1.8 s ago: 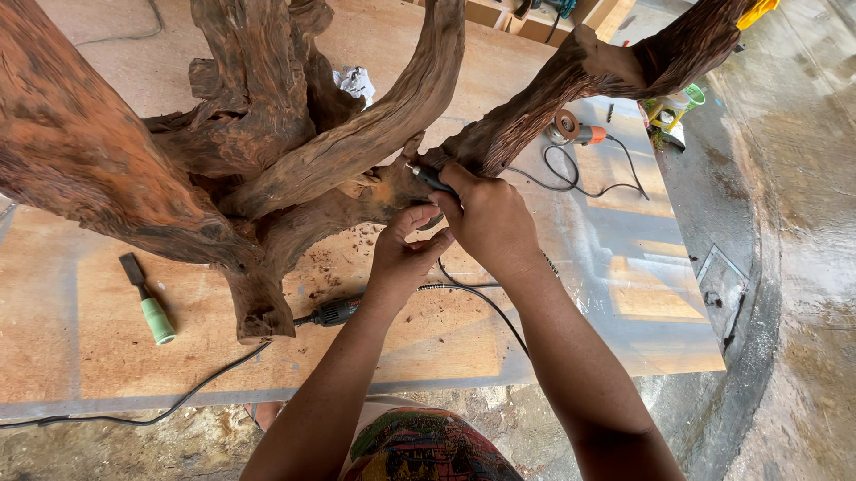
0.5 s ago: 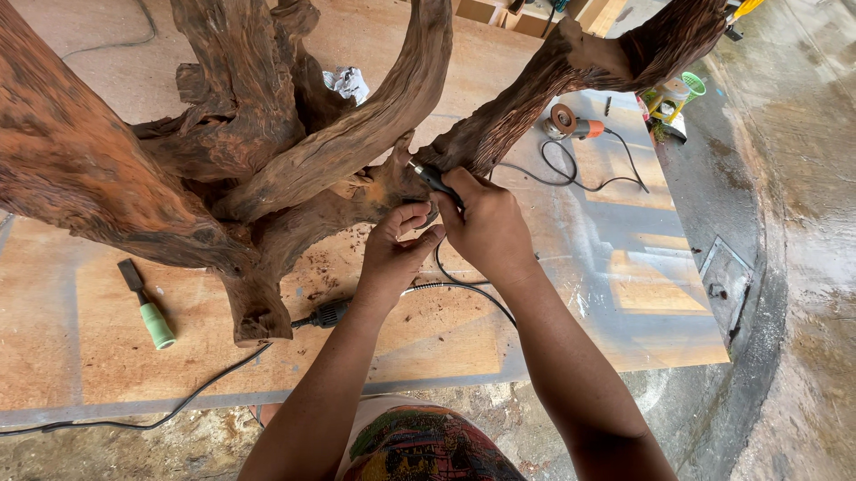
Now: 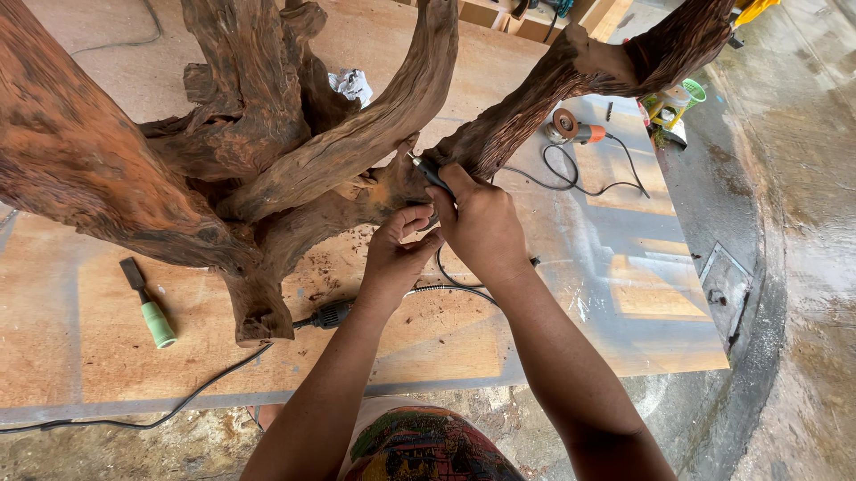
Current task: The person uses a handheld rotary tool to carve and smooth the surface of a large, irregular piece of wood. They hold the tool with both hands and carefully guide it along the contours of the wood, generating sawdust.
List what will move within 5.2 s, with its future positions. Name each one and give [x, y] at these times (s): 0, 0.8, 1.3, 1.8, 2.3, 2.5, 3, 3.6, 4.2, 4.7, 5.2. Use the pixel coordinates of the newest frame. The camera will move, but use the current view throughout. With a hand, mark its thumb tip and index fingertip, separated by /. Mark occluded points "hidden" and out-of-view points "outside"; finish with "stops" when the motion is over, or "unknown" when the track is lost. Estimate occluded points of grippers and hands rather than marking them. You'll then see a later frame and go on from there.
right hand: [437, 194]/[441, 186] [440, 195]/[444, 186] [438, 198]/[441, 189] [434, 202]/[437, 192] [439, 204]/[439, 192] [444, 198]/[441, 185] [444, 189]/[441, 176] [438, 192]/[431, 174] [448, 187]/[440, 168] [448, 193]/[441, 176] [443, 195]/[436, 177]

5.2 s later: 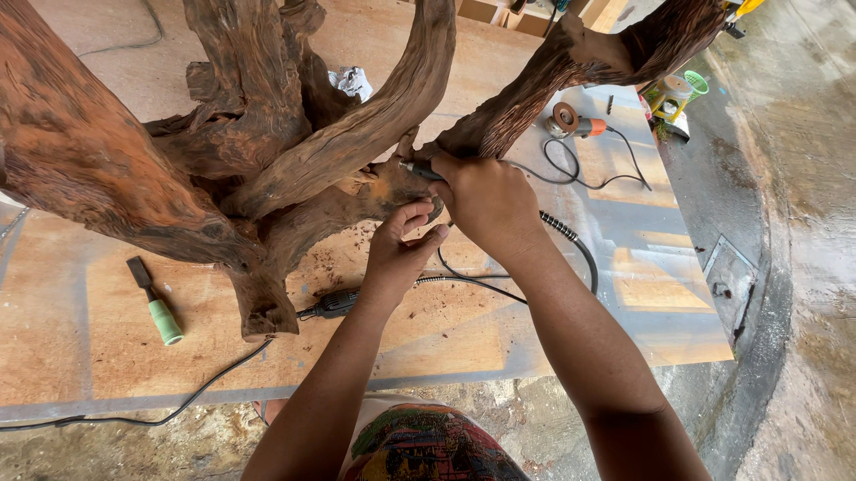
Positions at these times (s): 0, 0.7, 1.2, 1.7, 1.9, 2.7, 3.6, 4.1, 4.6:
black rotary tool handpiece with flexible shaft: [424, 170] [421, 175] [424, 183] [424, 191] [423, 197] [426, 206] [403, 199] [398, 201] [394, 192]
left hand: [450, 228]/[432, 211] [447, 232]/[428, 200] [445, 233]/[429, 199] [442, 240]/[430, 217] [441, 242]/[429, 223] [412, 257]/[407, 238] [348, 263]/[378, 229] [320, 256]/[358, 217] [321, 250]/[357, 209]
right hand: [443, 188]/[436, 171] [433, 199]/[435, 183] [432, 201]/[437, 192] [435, 210]/[438, 199] [434, 215]/[435, 206] [420, 219]/[433, 216] [392, 202]/[403, 206] [386, 202]/[396, 205] [379, 193]/[383, 195]

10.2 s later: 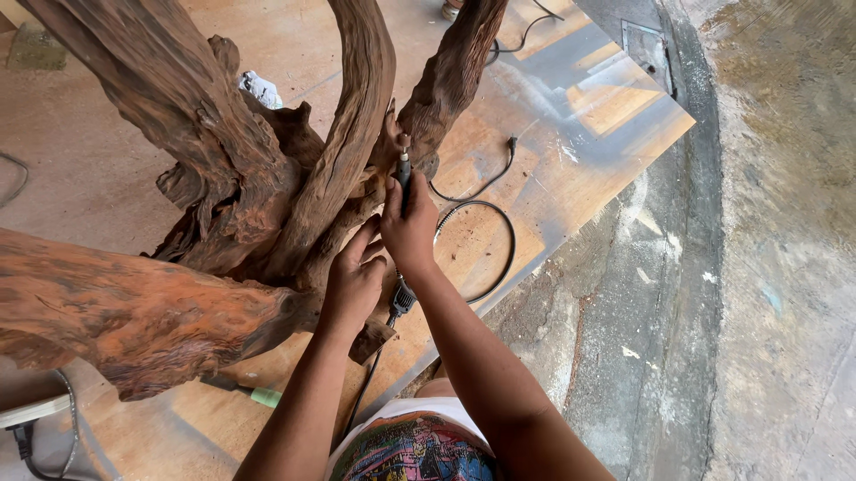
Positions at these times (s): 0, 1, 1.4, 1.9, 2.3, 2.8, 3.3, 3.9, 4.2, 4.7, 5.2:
black rotary tool handpiece with flexible shaft: [404, 172] [406, 177] [405, 182] [400, 197] [398, 207] [386, 203] [387, 203] [385, 203] [378, 209] stops
left hand: [382, 265]/[381, 209] [391, 266]/[390, 212] [392, 268]/[389, 216] [391, 263]/[387, 223] [383, 245]/[373, 233] [403, 240]/[379, 214] [414, 216]/[386, 204] [407, 216]/[395, 209] [392, 228]/[376, 216] [380, 224]/[363, 208] [382, 220]/[368, 201]
right hand: [397, 180]/[397, 187] [398, 185]/[403, 184] [398, 191]/[403, 189] [392, 205]/[399, 204] [397, 217]/[395, 209] [381, 214]/[379, 209] [385, 216]/[384, 208] [387, 220]/[383, 206] [376, 226]/[369, 210] [364, 221]/[359, 208] [364, 224]/[363, 211]

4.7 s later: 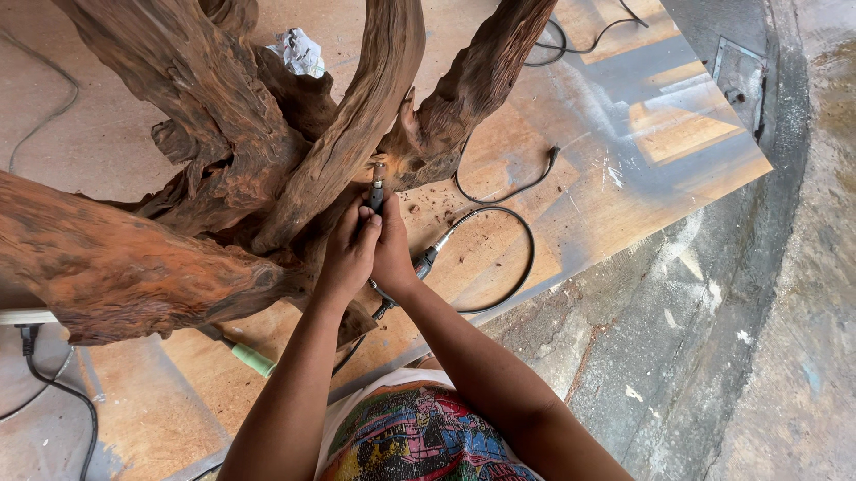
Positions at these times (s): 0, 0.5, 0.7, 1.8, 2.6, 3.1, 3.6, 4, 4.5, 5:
black rotary tool handpiece with flexible shaft: [377, 196] [380, 196] [379, 193] [375, 196] [372, 195] [381, 193] [390, 187] [398, 181] [396, 177] [404, 173]
left hand: [379, 215]/[368, 193] [382, 210]/[375, 187] [378, 209]/[372, 187] [373, 211]/[370, 189] [370, 207]/[371, 190] [377, 204]/[379, 188] [387, 204]/[394, 193] [397, 199]/[412, 201] [398, 192]/[416, 192] [412, 187]/[426, 184]
right hand: [366, 208]/[364, 192] [366, 210]/[368, 197] [362, 208]/[364, 194] [360, 206]/[362, 198] [362, 209]/[368, 198] [366, 204]/[372, 193] [380, 204]/[387, 192] [398, 203]/[396, 192] [398, 199]/[401, 196] [409, 194]/[410, 192]

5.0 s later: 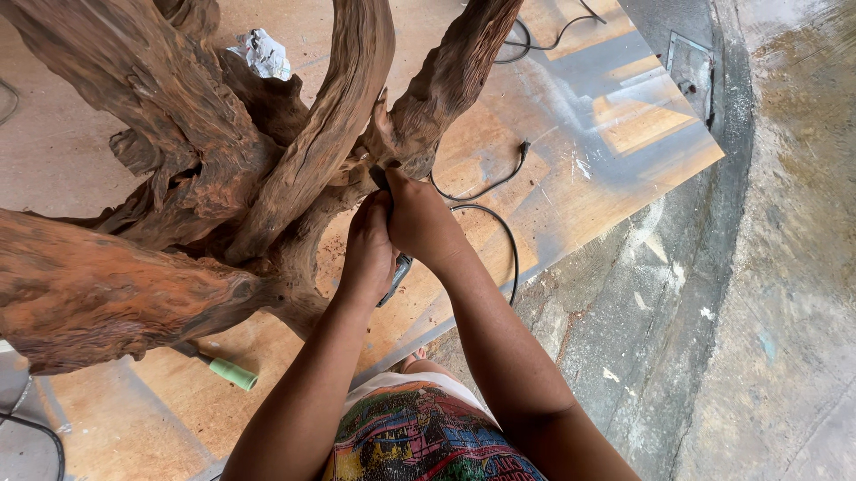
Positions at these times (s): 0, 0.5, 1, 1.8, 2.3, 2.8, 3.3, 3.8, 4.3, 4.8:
black rotary tool handpiece with flexible shaft: [380, 179] [376, 180] [380, 183] [375, 191] [371, 194] [363, 197] [365, 196] [364, 199] [361, 204] [353, 213]
left hand: [389, 193]/[403, 189] [386, 193]/[400, 191] [384, 198]/[399, 195] [378, 209]/[390, 204] [370, 213]/[378, 201] [361, 218]/[366, 202] [362, 215]/[368, 203] [358, 215]/[365, 204] [361, 220]/[364, 208] [348, 225]/[350, 211]
right hand: [386, 200]/[387, 198] [381, 203]/[384, 200] [385, 205]/[386, 202] [378, 211]/[376, 200] [370, 215]/[372, 199] [357, 216]/[363, 204] [359, 217]/[364, 205] [358, 219]/[362, 206] [355, 222]/[360, 215] [345, 230]/[350, 220]

